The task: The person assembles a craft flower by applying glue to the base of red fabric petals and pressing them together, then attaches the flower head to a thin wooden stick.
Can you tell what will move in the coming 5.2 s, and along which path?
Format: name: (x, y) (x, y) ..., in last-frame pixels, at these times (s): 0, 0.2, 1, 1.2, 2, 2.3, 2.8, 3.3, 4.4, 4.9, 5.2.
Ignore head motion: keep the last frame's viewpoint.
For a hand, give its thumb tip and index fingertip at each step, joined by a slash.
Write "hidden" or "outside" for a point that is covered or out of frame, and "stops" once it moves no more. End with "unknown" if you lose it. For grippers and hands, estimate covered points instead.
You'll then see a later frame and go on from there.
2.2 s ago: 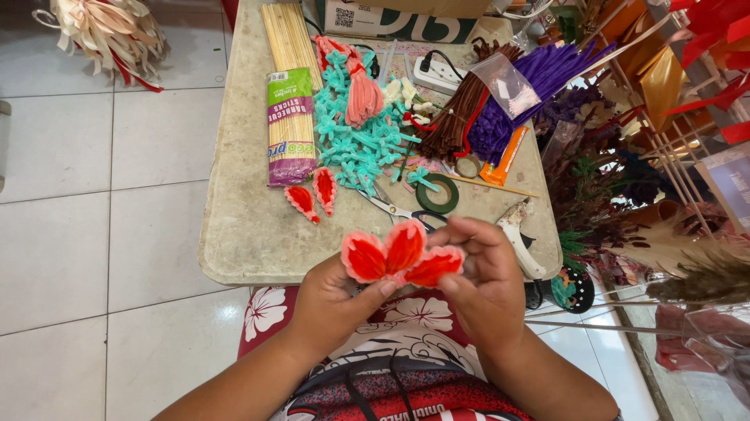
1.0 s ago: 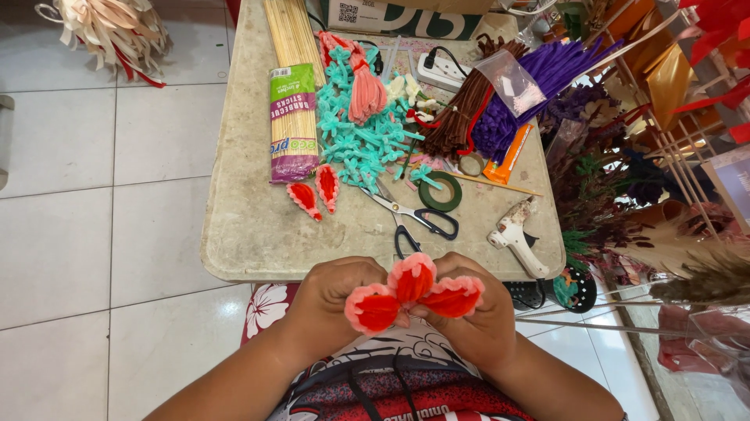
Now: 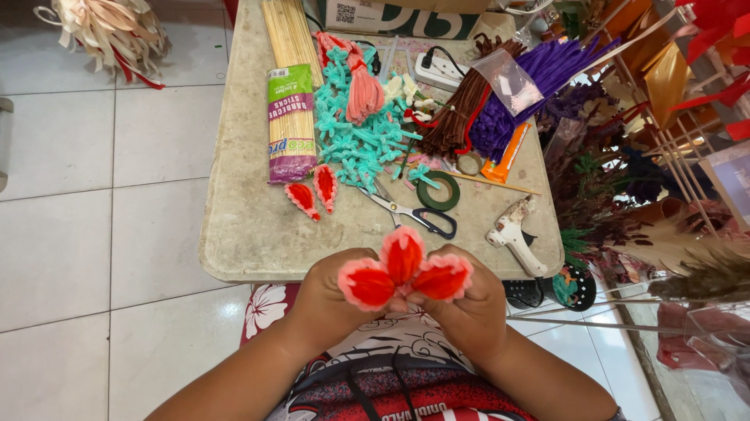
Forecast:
red and pink three-petal flower: (403, 271) (399, 271) (426, 292) (427, 289) (420, 284) (426, 297) (423, 300) (410, 292) (417, 291) (405, 280) (412, 268)
left hand: (407, 311)/(395, 294) (403, 307)/(387, 289) (398, 302)/(406, 294) (404, 306)/(408, 288) (397, 313)/(400, 288) (401, 312)/(402, 287) (408, 315)/(403, 292) (386, 313)/(386, 289) (386, 316)/(392, 290) (386, 302)/(381, 279) (391, 297)/(385, 281)
right hand: (410, 293)/(410, 287) (412, 302)/(417, 294) (427, 299)/(434, 285) (426, 300)/(431, 286) (428, 307)/(438, 281) (427, 303)/(438, 293) (425, 306)/(432, 286) (495, 328)/(469, 242) (444, 281)/(436, 262) (506, 294)/(476, 231) (436, 323)/(431, 272)

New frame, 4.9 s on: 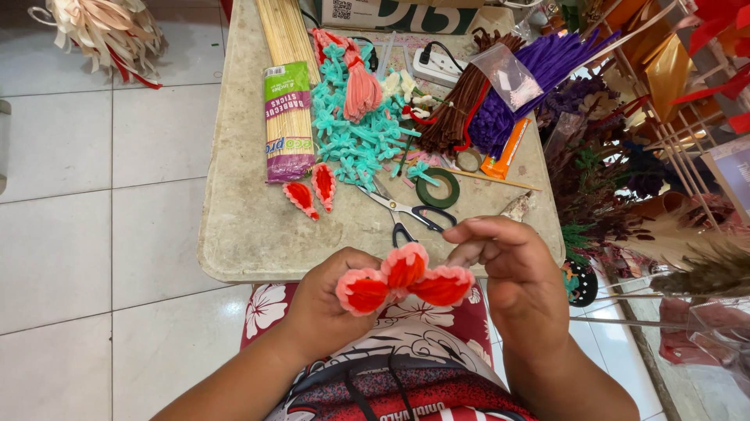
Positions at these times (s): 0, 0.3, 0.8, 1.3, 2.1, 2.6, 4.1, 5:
red and pink three-petal flower: (404, 280) (411, 267) (429, 282) (421, 275) (396, 258) (377, 247) (373, 237) (370, 237)
white hot glue gun: (516, 210) (516, 210) (516, 210) (516, 210) (516, 210) (516, 210) (473, 327) (470, 322)
left hand: (385, 302)/(380, 279) (390, 296)/(384, 281) (399, 304)/(398, 287) (399, 313)/(394, 284) (382, 298)/(386, 276) (368, 285)/(370, 255) (372, 274)/(361, 252) (372, 273)/(361, 255)
right hand: (505, 294)/(475, 230) (435, 324)/(430, 272) (422, 297)/(427, 283) (422, 287)/(425, 275) (408, 287)/(418, 275) (460, 282)/(468, 252) (447, 343)/(447, 310) (447, 339)/(453, 311)

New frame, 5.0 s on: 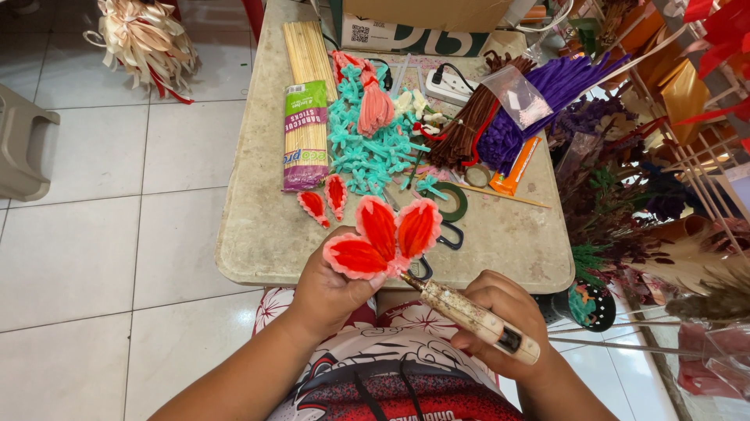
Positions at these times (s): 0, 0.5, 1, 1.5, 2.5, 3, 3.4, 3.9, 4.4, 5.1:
red and pink three-petal flower: (382, 241) (379, 239) (378, 242) (299, 217) (247, 220) (247, 224) (243, 227) (246, 229) (256, 230) (260, 228)
white hot glue gun: (475, 319) (474, 319) (476, 318) (556, 266) (516, 251) stops
left hand: (383, 276)/(373, 258) (381, 273)/(374, 255) (379, 278)/(369, 258) (310, 257)/(301, 231) (267, 259)/(247, 228) (266, 265)/(241, 234) (262, 266)/(236, 238) (263, 269)/(239, 238) (270, 268)/(245, 235) (276, 269)/(251, 237)
right hand: (454, 341)/(461, 315) (454, 342)/(463, 316) (454, 338)/(466, 316) (526, 286)/(539, 259) (359, 202)/(351, 188) (328, 184)/(312, 170) (324, 182)/(324, 172) (328, 173)/(334, 177) (330, 168)/(337, 163) (379, 196)/(386, 194)

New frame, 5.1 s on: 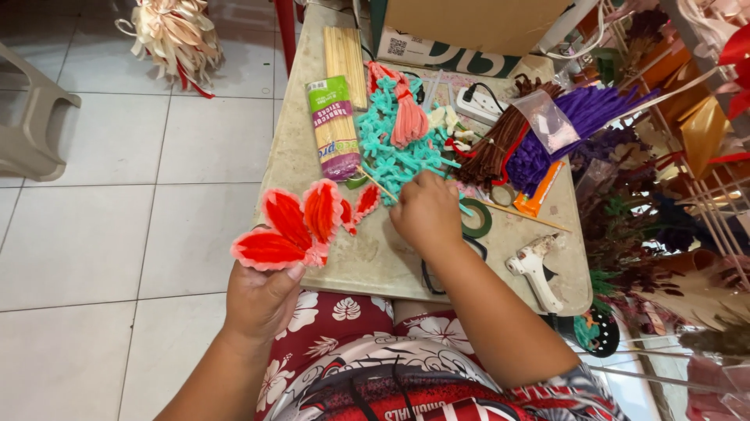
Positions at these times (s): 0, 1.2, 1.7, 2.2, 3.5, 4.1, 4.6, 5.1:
red and pink three-petal flower: (291, 228) (400, 256) (423, 273) (428, 278) (423, 270) (427, 265) (432, 272) (429, 280)
thin wooden stick: (382, 188) (450, 250) (466, 330) (457, 333) (463, 315) (475, 327) (465, 316) (462, 314)
left hand: (303, 270)/(281, 236) (401, 294)/(394, 264) (425, 316)/(415, 295) (430, 323)/(415, 288) (427, 312)/(417, 278) (434, 307)/(420, 275) (441, 317)/(429, 282) (443, 323)/(436, 280)
right hand: (402, 205)/(408, 203) (458, 259)/(452, 245) (477, 372)/(479, 342) (468, 369)/(465, 338) (477, 348)/(465, 320) (477, 338)/(470, 293) (463, 316)/(463, 300) (460, 316)/(463, 304)

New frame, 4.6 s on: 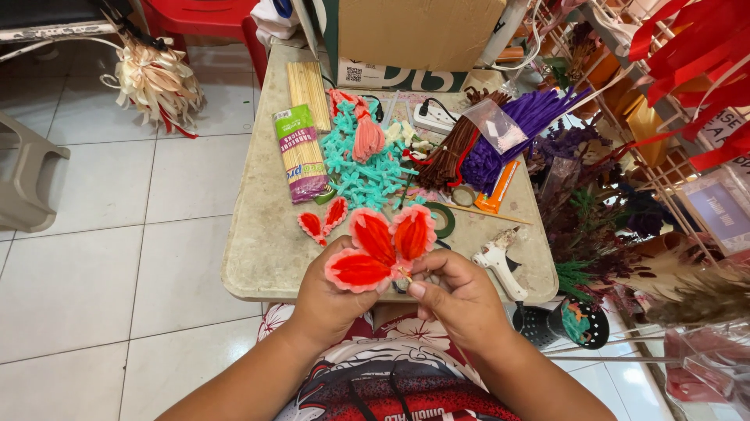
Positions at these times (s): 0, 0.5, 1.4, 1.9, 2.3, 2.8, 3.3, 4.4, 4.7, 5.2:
red and pink three-petal flower: (381, 248) (378, 255) (357, 230) (343, 215) (367, 221) (390, 234) (394, 238) (391, 238) (389, 236) (383, 234)
white hot glue gun: (498, 261) (498, 261) (498, 261) (506, 254) (596, 244) (496, 288) stops
thin wooden stick: (416, 287) (415, 286) (427, 295) (425, 295) (436, 291) (451, 310) (450, 310) (449, 309) stops
left hand: (389, 285)/(377, 255) (389, 289)/(382, 252) (372, 259)/(357, 232) (360, 251)/(346, 226) (381, 255)/(367, 227) (399, 270)/(388, 251) (402, 275)/(390, 257) (400, 276)/(389, 257) (398, 275)/(386, 254) (394, 271)/(382, 252)
right hand: (413, 286)/(414, 274) (412, 288)/(415, 277) (470, 262)/(490, 213) (515, 283)/(523, 253) (572, 265)/(590, 235) (488, 306)/(487, 283) (483, 305)/(485, 288) stops

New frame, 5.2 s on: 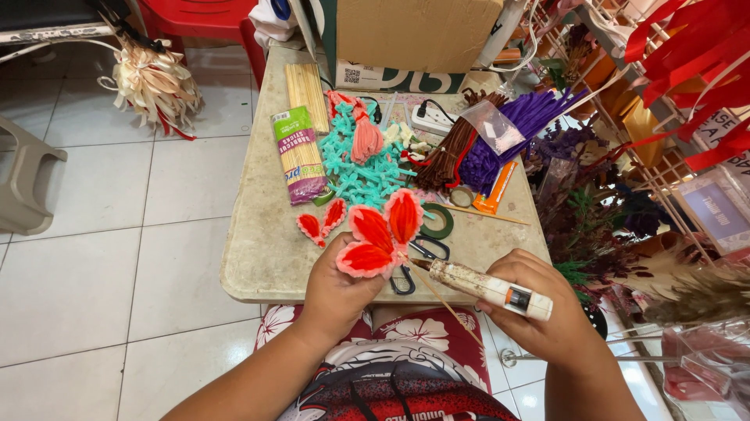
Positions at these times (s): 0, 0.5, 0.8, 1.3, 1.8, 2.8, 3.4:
red and pink three-petal flower: (380, 234) (377, 234) (376, 234) (358, 226) (337, 222) (403, 259) (401, 263)
white hot glue gun: (486, 288) (478, 292) (480, 290) (575, 242) (509, 254) (517, 259) (517, 259)
thin wooden stick: (443, 303) (443, 301) (442, 297) (430, 287) (419, 282) (441, 300) (440, 301)
left hand: (391, 270)/(379, 251) (391, 270)/(378, 250) (391, 271)/(378, 248) (372, 263)/(357, 234) (358, 255)/(336, 229) (412, 297)/(402, 269) (412, 296)/(402, 261)
right hand: (481, 303)/(485, 289) (474, 307)/(478, 289) (476, 306)/(478, 291) (557, 263)/(576, 250) (522, 281)/(520, 251) (441, 303)/(437, 276) (436, 298)/(437, 278)

